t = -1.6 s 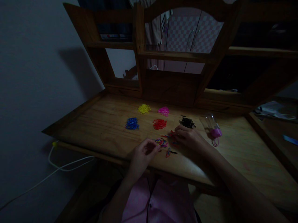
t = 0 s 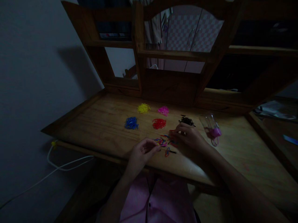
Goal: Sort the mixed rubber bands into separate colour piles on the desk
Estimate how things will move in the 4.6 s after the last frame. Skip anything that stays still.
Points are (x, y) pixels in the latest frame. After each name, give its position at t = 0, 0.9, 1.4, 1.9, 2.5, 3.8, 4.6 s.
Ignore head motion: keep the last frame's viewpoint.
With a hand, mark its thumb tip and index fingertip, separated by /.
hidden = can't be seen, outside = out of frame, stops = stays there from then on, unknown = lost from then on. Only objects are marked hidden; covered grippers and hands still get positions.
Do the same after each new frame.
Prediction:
yellow rubber band: (160, 147) (144, 108) hidden hidden hidden hidden hidden
pink rubber band: hidden hidden hidden hidden (175, 140) (163, 107) hidden
left hand: (159, 148)/(156, 147) (145, 109)/(145, 108) (150, 134)/(151, 134) (140, 136)/(142, 136) (142, 136)/(144, 137) stops
right hand: (175, 134)/(173, 135) (177, 133)/(173, 133) (173, 135)/(167, 134) (182, 135)/(178, 135) (178, 143)/(178, 142) (166, 108)/(164, 108) (164, 113)/(158, 112)

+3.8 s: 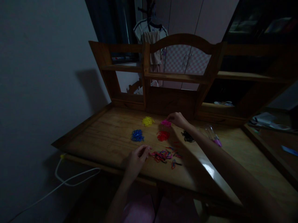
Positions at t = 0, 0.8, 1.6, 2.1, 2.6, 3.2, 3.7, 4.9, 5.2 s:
right hand: (169, 121)/(166, 121) (167, 126)/(161, 125) (170, 124)/(164, 122) (179, 139)/(176, 139) (172, 161)/(169, 157) (173, 156)/(173, 156) (174, 151)/(173, 151) (172, 155)/(170, 154) (171, 151)/(168, 150)

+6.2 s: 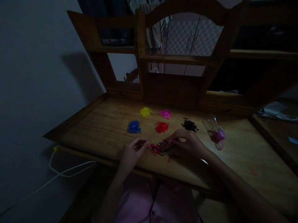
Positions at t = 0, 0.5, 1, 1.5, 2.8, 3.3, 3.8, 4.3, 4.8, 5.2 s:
pink rubber band: hidden hidden hidden (170, 144) (174, 116) (165, 110) hidden hidden hidden hidden
right hand: (172, 142)/(166, 142) (173, 149)/(167, 148) (173, 144)/(170, 145) (173, 146)/(172, 146) (175, 115)/(174, 115) (169, 112)/(165, 110) (169, 113)/(166, 112) (164, 144)/(159, 143) (164, 145)/(164, 144) (165, 143)/(165, 143)

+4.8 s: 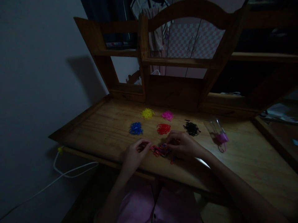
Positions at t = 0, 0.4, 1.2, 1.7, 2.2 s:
pink rubber band: (165, 146) (166, 143) (167, 141) (172, 124) (172, 117)
right hand: (167, 147)/(166, 146) (167, 145)/(167, 145) (168, 141)/(168, 141) (172, 124)/(173, 124) (174, 118)/(173, 117)

